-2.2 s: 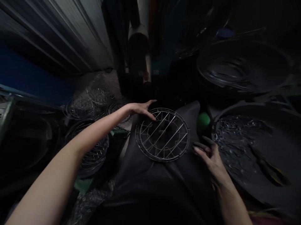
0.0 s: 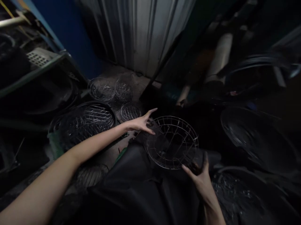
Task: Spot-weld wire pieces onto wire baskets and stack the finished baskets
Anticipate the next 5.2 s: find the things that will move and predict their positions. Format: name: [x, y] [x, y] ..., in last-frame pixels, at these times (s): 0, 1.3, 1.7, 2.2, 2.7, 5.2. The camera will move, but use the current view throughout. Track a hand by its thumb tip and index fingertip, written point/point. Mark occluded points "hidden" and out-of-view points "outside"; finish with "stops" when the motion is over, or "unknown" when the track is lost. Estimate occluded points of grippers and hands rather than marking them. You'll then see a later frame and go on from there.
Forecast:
round wire basket: [172, 142] [185, 136] [188, 133] [187, 133] [186, 131] [163, 117]
left hand: [154, 135]/[156, 108] [178, 118]/[173, 93] [180, 110]/[174, 93] [180, 110]/[174, 92] [179, 113]/[174, 93] [143, 108]/[130, 98]
right hand: [183, 162]/[205, 153] [205, 157]/[222, 155] [210, 149]/[230, 148] [209, 148]/[229, 148] [208, 149]/[225, 149] [187, 113]/[189, 105]

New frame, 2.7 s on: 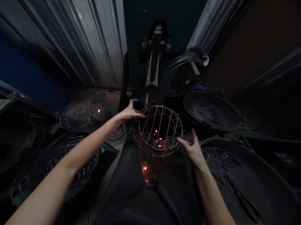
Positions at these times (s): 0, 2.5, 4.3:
round wire basket: [159, 130] [135, 126] [147, 141]
left hand: [146, 118]/[138, 102] [115, 125]/[102, 119] [124, 146]/[112, 124]
right hand: [177, 138]/[193, 131] [150, 115]/[151, 108] [166, 152]/[187, 127]

